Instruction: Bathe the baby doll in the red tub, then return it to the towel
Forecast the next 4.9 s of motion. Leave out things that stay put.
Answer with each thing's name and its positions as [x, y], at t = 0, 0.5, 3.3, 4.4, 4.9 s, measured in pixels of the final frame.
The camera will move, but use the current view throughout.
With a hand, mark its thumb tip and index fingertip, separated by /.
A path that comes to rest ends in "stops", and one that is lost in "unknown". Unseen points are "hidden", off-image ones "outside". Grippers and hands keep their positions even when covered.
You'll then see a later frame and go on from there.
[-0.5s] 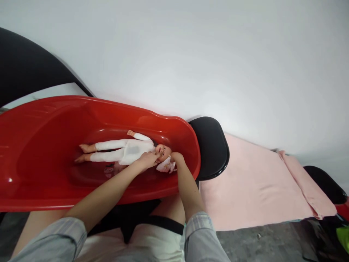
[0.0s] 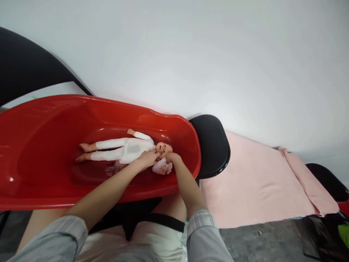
pale pink washcloth: hidden [170, 163] [144, 148] [152, 151] [153, 156]
left hand: [157, 161]/[162, 152] [157, 161]/[163, 150] [147, 148]/[142, 147] [151, 155]/[153, 148] [151, 158]/[154, 156]

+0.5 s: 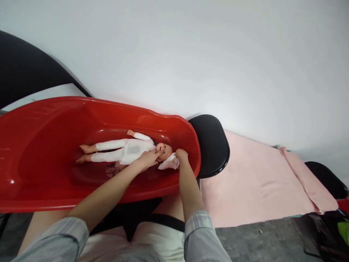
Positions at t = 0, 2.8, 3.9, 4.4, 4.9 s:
pale pink washcloth: [170, 163] [144, 149] [152, 151] [153, 156] [146, 147]
left hand: [157, 161]/[163, 150] [147, 148]/[142, 147] [151, 155]/[153, 148] [151, 159]/[154, 156] [146, 149]/[142, 141]
right hand: [172, 156]/[173, 154] [165, 145]/[164, 144] [158, 163]/[162, 143] stops

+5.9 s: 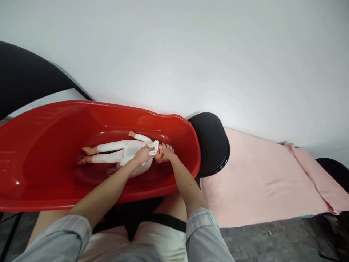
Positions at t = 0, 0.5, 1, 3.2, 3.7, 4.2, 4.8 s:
pale pink washcloth: [153, 148] [153, 155] [148, 155] [148, 167] [147, 153] [146, 140] [127, 146]
left hand: [149, 155]/[154, 150] [149, 160]/[152, 161] [146, 152]/[146, 153] unknown
right hand: [159, 163]/[163, 143] [158, 163]/[163, 143] [159, 163]/[163, 143] [148, 165]/[148, 152] unknown

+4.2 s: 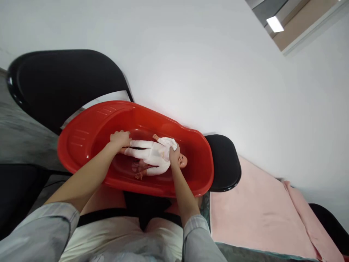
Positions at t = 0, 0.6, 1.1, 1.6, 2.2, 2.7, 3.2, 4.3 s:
pale pink washcloth: [168, 146] [148, 146] [128, 149] [160, 155] [134, 155] [148, 152] [162, 149] hidden
right hand: [168, 149]/[169, 142] [145, 146]/[146, 140] [127, 147]/[124, 142] [166, 156]/[166, 149] [133, 157]/[134, 151] unknown

